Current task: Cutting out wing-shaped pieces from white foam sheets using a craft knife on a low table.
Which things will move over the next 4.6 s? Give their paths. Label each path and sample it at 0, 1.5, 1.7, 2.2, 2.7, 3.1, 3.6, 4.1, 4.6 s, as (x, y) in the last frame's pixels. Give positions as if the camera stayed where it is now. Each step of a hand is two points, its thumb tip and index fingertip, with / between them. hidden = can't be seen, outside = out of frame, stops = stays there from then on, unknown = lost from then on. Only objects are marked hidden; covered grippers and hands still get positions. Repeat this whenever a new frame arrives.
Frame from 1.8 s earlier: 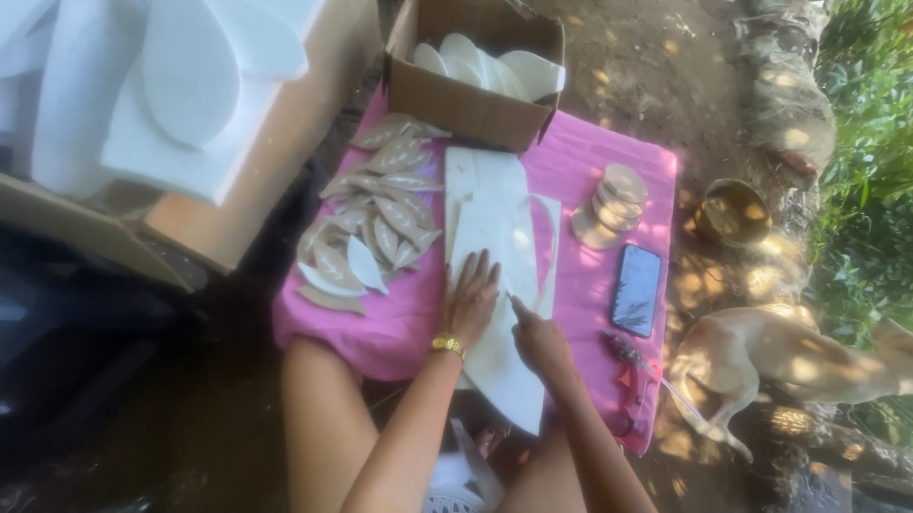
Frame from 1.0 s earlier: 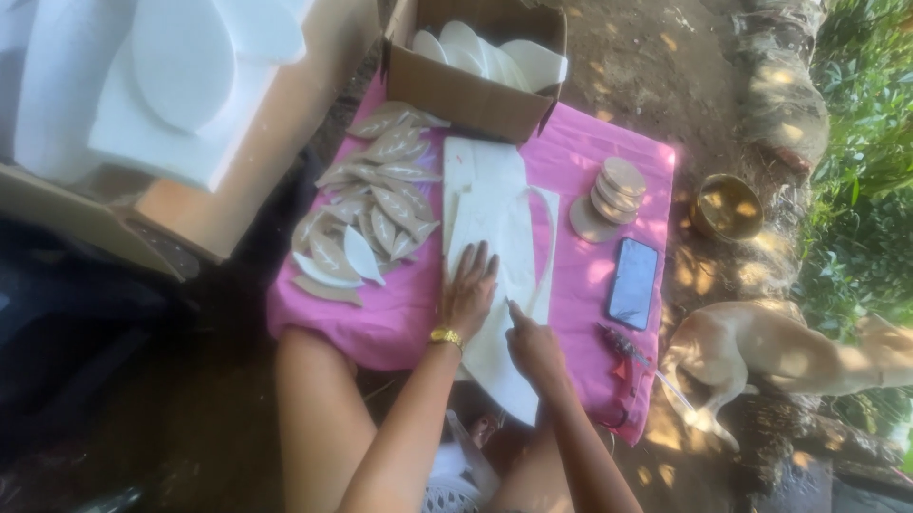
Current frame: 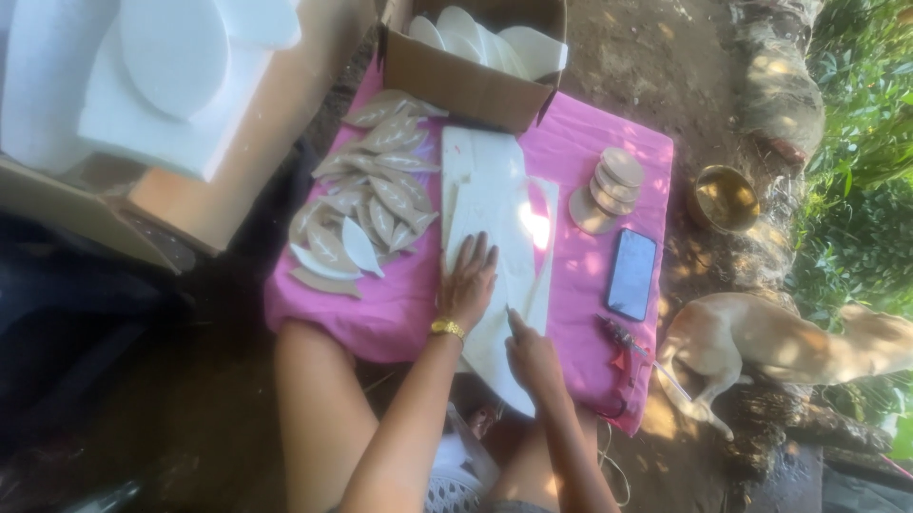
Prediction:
green craft knife: (511, 313) (516, 349) (521, 352) (549, 362) (522, 295) (519, 298) (519, 303) (517, 310) (517, 317)
white foam sheet with cutouts: (501, 271) (496, 276) (502, 279) (516, 275) (489, 240) stops
left hand: (495, 274)/(497, 247) (447, 261)/(446, 239) (449, 276)/(442, 252) (460, 291)/(461, 266) (501, 291)/(511, 268) (501, 292)/(507, 266) stops
right hand: (509, 339)/(508, 311) (519, 372)/(512, 330) (524, 372)/(518, 332) (557, 386)/(547, 344) (518, 320)/(511, 285) (520, 328)/(514, 294) (522, 333)/(517, 300) (517, 338)/(517, 307) (516, 339)/(517, 313)

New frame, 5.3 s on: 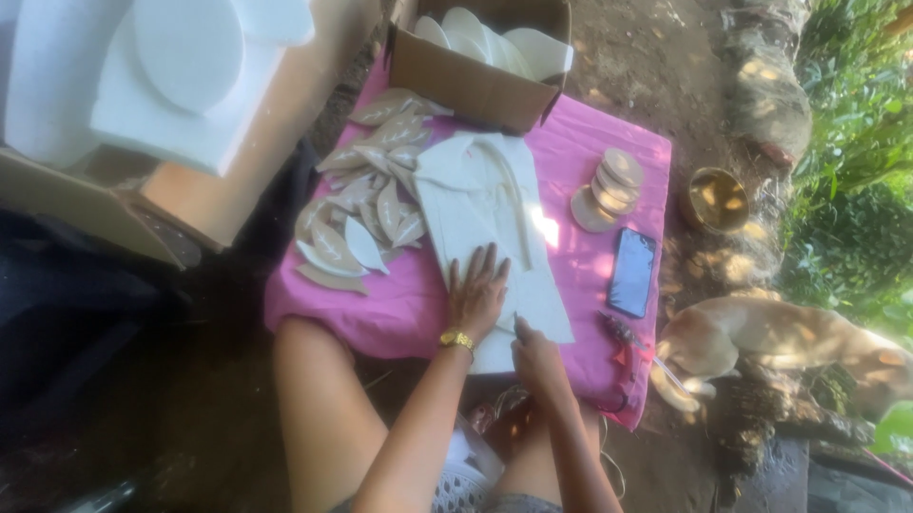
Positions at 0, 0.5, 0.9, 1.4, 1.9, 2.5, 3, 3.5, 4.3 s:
green craft knife: (518, 323) (516, 326) (526, 338) (589, 325) (547, 300) (540, 299) (541, 304) (541, 308) (540, 313)
white foam sheet with cutouts: (486, 239) (488, 239) (493, 247) (475, 283) (457, 325) (448, 330) stops
left hand: (505, 287)/(510, 260) (500, 287)/(508, 262) (488, 355)/(487, 346) (457, 344)/(456, 342) (518, 307)/(531, 278) stops
right hand: (516, 339)/(519, 317) (516, 343)/(517, 318) (530, 357)/(525, 322) (591, 344)/(574, 311) (560, 316)/(538, 296) (554, 317)/(537, 297) (555, 322)/(537, 302) (553, 331)/(541, 312) (546, 336)/(533, 312)

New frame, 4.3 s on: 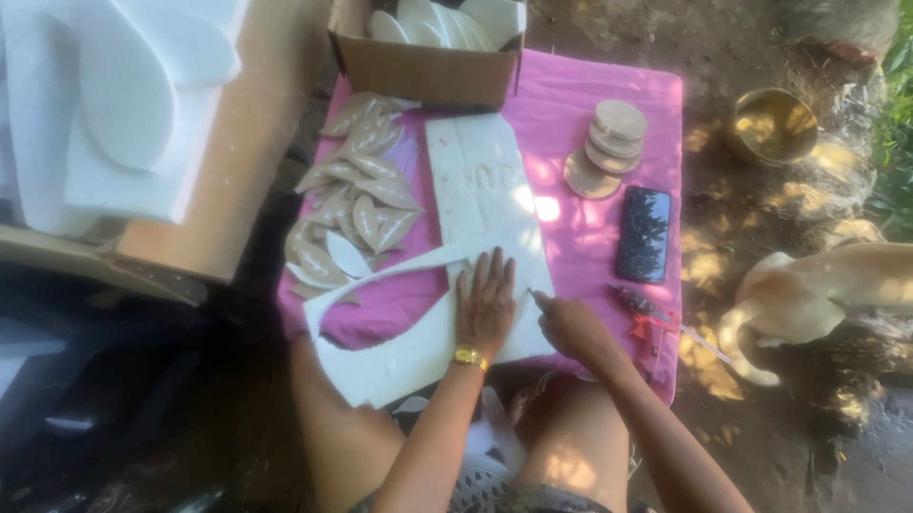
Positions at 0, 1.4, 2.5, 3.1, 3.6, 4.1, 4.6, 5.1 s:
green craft knife: (536, 296) (534, 313) (539, 321) (556, 316) (554, 348) (555, 353) (556, 375) (552, 369)
white foam sheet with cutouts: (439, 325) (439, 326) (440, 330) (464, 330) (455, 350) (451, 350) (452, 364) (449, 369)
rectangular white cutting board: (482, 208) (482, 208) (482, 208) (482, 208) (482, 208) (482, 208) (543, 256) (534, 249)
left hand: (507, 297)/(513, 261) (505, 294)/(510, 261) (447, 296)/(446, 288) (487, 322)/(470, 295) (478, 342)/(471, 303) (481, 345)/(486, 310) (496, 352)/(491, 318) (486, 350)/(484, 312)
right hand: (544, 320)/(530, 296) (535, 331)/(532, 309) (537, 331)/(533, 328) (561, 325)/(549, 312) (565, 366)/(546, 329) (563, 372)/(548, 334) (569, 394)/(550, 361) (563, 388)/(544, 350)

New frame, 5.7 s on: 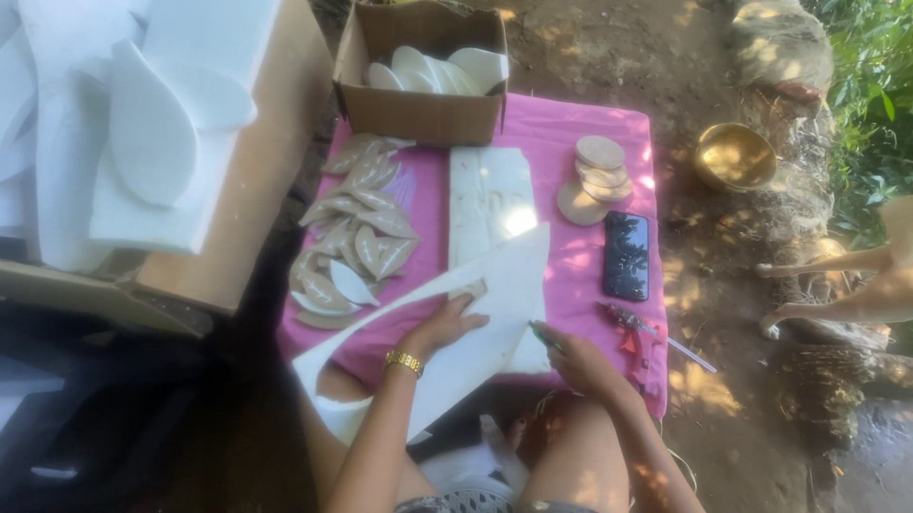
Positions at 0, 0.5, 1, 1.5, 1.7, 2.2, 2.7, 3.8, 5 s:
green craft knife: (546, 338) (513, 278) (509, 278) (502, 282) (500, 285) (500, 291) (501, 304) (502, 327) (556, 293)
white foam sheet with cutouts: (442, 336) (445, 312) (445, 306) (440, 312) (440, 310) (440, 313) (438, 312) (438, 311) (456, 318)
left hand: (493, 322)/(475, 299) (470, 300)/(441, 286) (489, 292)/(489, 262) (487, 291)/(486, 260) (487, 292)/(485, 261) (487, 292)/(484, 260) (486, 290)/(483, 259) (488, 292)/(485, 260) (452, 331)/(430, 308)
right hand: (551, 351)/(531, 324) (513, 289)/(501, 276) (510, 294)/(499, 278) (508, 308)/(499, 285) (508, 313)/(498, 284) (506, 316)/(496, 289) (507, 329)/(497, 301) (514, 351)/(506, 323) (540, 315)/(555, 276)

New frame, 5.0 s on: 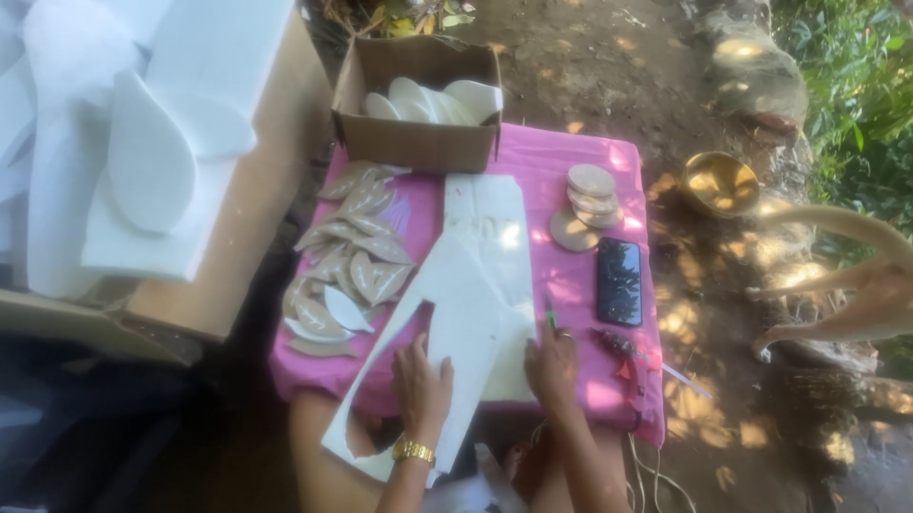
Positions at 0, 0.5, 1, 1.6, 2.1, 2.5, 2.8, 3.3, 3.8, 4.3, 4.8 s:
green craft knife: (551, 319) (611, 365) stops
white foam sheet with cutouts: (451, 345) (469, 348) (490, 367) (500, 375) (506, 371) (525, 381) (532, 380) (507, 371) (520, 337) (518, 337) (506, 324)
wing-shaped white foam piece: hidden hidden hidden hidden hidden hidden (557, 418) (532, 367) (539, 305) (530, 302) (517, 289)
left hand: (447, 359)/(425, 335) (452, 362)/(457, 371) (474, 375)/(477, 373) (479, 387)/(480, 386) (493, 341)/(501, 337) (516, 353)/(517, 359) (534, 355)/(542, 370) (483, 315)/(501, 319) (546, 369)/(542, 356) (537, 362)/(533, 358) (540, 343)/(537, 347)
right hand: (535, 341)/(549, 302) (514, 339)/(516, 342) (544, 354)/(545, 354) (553, 357)/(553, 366) (554, 368)/(554, 375) (597, 353)/(578, 352) (575, 328)/(560, 333) (584, 388)/(575, 380) (564, 393)/(565, 387) (564, 383)/(564, 377) (544, 404)/(541, 381)

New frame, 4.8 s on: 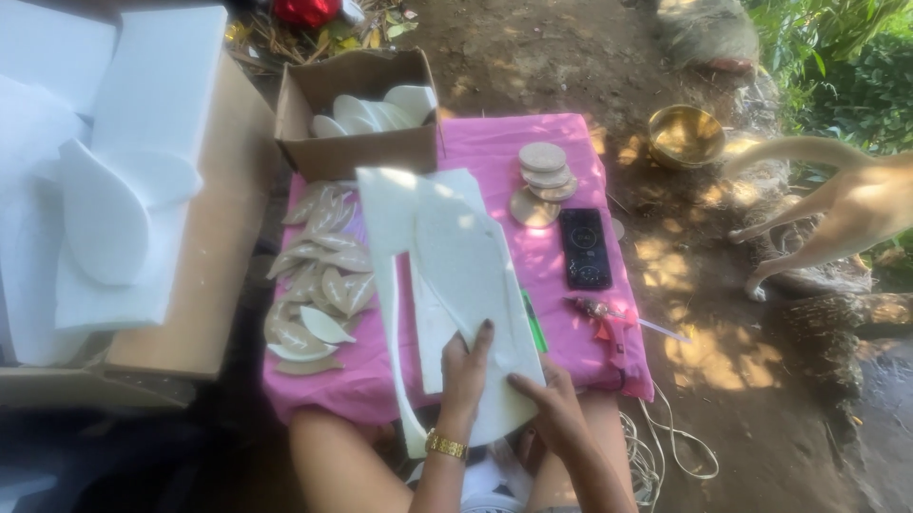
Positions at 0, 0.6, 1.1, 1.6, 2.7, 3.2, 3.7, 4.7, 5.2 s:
green craft knife: (534, 323) (534, 323) (534, 323) (534, 323) (534, 323) (526, 319) (555, 327) (503, 413) (505, 407)
white foam sheet with cutouts: (454, 308) (455, 308) (448, 302) (439, 293) (424, 285) stops
wing-shaped white foam piece: (465, 274) (471, 277) (488, 287) (518, 276) (481, 329) (478, 365) (472, 346) (485, 313) (487, 305)
left hand: (490, 320)/(495, 325) (500, 327)/(500, 319) (488, 340)/(498, 357) (459, 314)/(459, 330) (443, 346)/(416, 321) (450, 348)/(441, 327) (452, 347)/(443, 330) (468, 325)/(457, 309) (470, 317)/(461, 302)
right hand: (510, 377)/(507, 357) (510, 379)/(512, 347) (520, 335)/(521, 331) (533, 317)/(533, 319) (518, 375)/(522, 376) (537, 326)/(537, 322) (547, 335)/(541, 321) (500, 370)/(486, 361) (498, 365)/(483, 358)

